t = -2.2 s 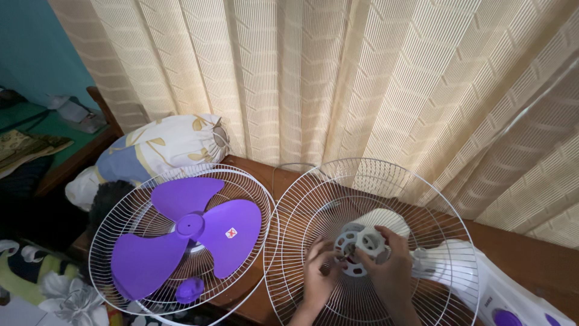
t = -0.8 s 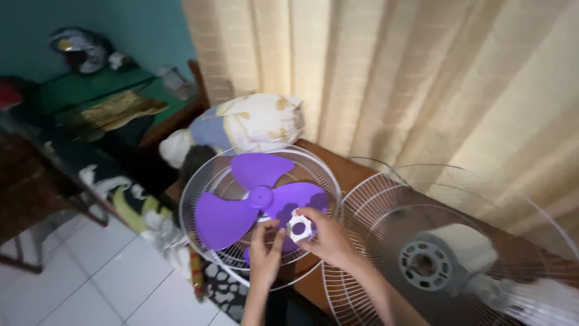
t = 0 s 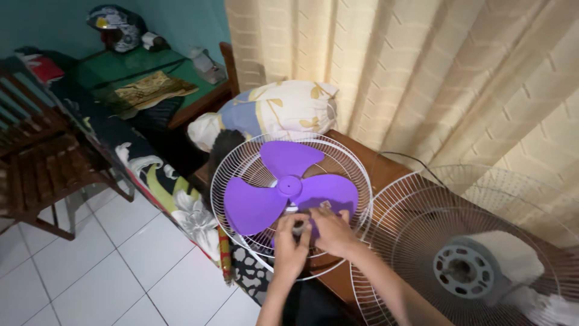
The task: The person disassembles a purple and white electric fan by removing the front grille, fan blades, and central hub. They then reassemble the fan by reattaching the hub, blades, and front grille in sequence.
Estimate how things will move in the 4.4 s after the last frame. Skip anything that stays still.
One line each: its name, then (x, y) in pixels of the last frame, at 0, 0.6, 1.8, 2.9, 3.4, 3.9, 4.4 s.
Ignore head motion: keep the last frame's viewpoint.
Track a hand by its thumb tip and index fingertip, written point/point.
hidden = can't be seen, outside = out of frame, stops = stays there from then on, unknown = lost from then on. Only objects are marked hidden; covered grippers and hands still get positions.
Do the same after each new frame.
white wire rear grille with slotted hub: (466, 269) (472, 264) (458, 263) (457, 276) (473, 276) (428, 220) (292, 195)
left hand: (308, 227)/(306, 219) (365, 269)/(358, 259) outside/(360, 304) outside/(348, 312) outside/(354, 303) (320, 277)/(311, 259) (220, 235)/(210, 225)
right hand: (316, 239)/(310, 207) outside (552, 296)/(554, 273) outside outside outside/(575, 239) (378, 200)/(375, 184)

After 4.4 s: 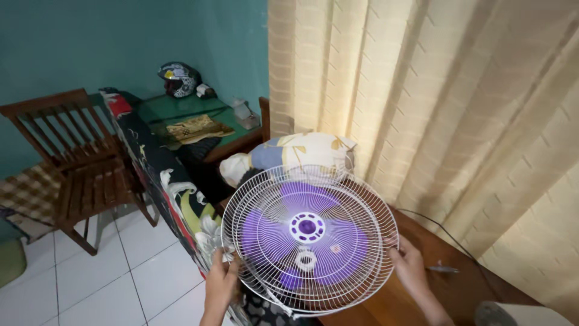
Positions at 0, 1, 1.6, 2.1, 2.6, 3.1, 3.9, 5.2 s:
white and purple fan body with motor: (516, 316) (516, 316) outside outside outside outside outside outside
left hand: (235, 260)/(227, 250) (304, 287)/(291, 269) outside outside/(457, 324) outside/(435, 284) outside/(468, 284) outside/(485, 278) outside/(343, 325)
right hand: (391, 249)/(389, 232) (466, 320)/(473, 296) outside outside outside outside outside/(558, 322) outside/(480, 314)

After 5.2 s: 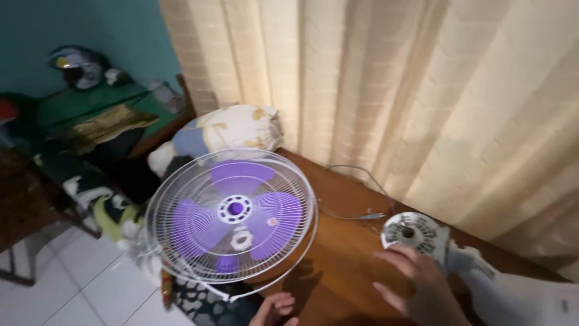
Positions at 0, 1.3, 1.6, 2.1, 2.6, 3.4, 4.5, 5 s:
white wire rear grille with slotted hub: (233, 211) (232, 206) (230, 181) (339, 197) (391, 224) (404, 235) stops
left hand: (296, 316)/(288, 292) (160, 250)/(156, 237) (153, 247)/(143, 229) (221, 209)/(239, 193) (288, 223)/(294, 209) (310, 233)/(308, 224) (317, 228)/(319, 220) (313, 235)/(317, 227)
right hand: (378, 286)/(379, 254) (310, 210)/(322, 189) (321, 206)/(348, 166) (477, 202)/(476, 170) (515, 211)/(506, 180) (526, 209)/(509, 199) (521, 223)/(514, 208) (510, 223)/(508, 205)

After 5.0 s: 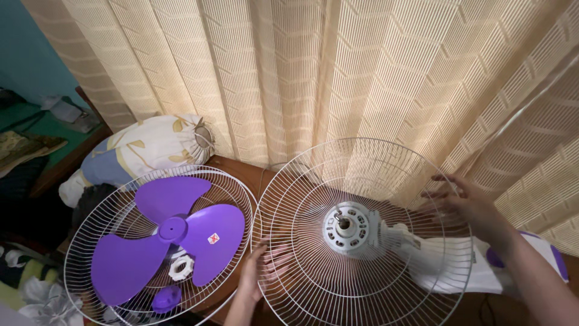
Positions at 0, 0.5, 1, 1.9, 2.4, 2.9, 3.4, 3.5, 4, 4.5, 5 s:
left hand: (264, 246)/(268, 235) (264, 242)/(269, 236) (270, 252)/(275, 247) (359, 259)/(335, 215) (357, 257)/(328, 213) (357, 255)/(328, 214) (289, 250)/(267, 232) (282, 251)/(260, 231) (259, 257)/(251, 228) (261, 249)/(256, 218) (349, 255)/(325, 210)
right hand: (438, 197)/(435, 179) (440, 202)/(435, 183) (439, 196)/(434, 179) (392, 214)/(390, 176) (403, 248)/(367, 202) (403, 247)/(367, 202) (427, 195)/(435, 160) (448, 194)/(447, 182) (436, 192)/(433, 176) (441, 200)/(436, 181) (387, 233)/(371, 189)

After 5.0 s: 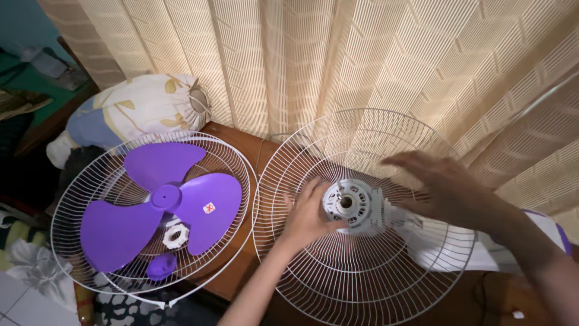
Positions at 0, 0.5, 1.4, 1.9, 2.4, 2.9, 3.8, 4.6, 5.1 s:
white plastic locking nut: (175, 235) (175, 235) (175, 235) (175, 235) (183, 234) (266, 167) (346, 199) (344, 196) (346, 201)
left hand: (349, 230)/(327, 183) (348, 232)/(335, 178) (240, 258)/(222, 231) (162, 267)/(146, 251) (177, 260)/(162, 245) (273, 240)/(264, 221) (348, 232)/(340, 180) (348, 232)/(337, 181) (348, 234)/(338, 188)
right hand: (393, 209)/(380, 164) (388, 242)/(360, 181) (299, 215)/(271, 168) (190, 241)/(180, 222) (196, 242)/(174, 223) (277, 178)/(253, 147) (356, 212)/(333, 190) (338, 214)/(355, 191) (362, 213)/(338, 196)

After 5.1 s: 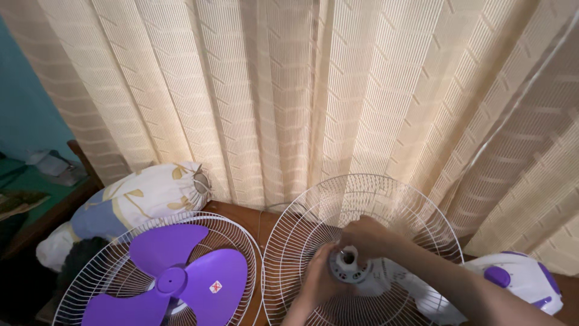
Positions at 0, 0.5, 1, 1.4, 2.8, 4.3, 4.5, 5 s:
right hand: (365, 267)/(340, 253) (360, 274)/(340, 245) (348, 274)/(345, 250) (367, 270)/(336, 252) (351, 282)/(343, 248) (368, 275)/(336, 258) stops

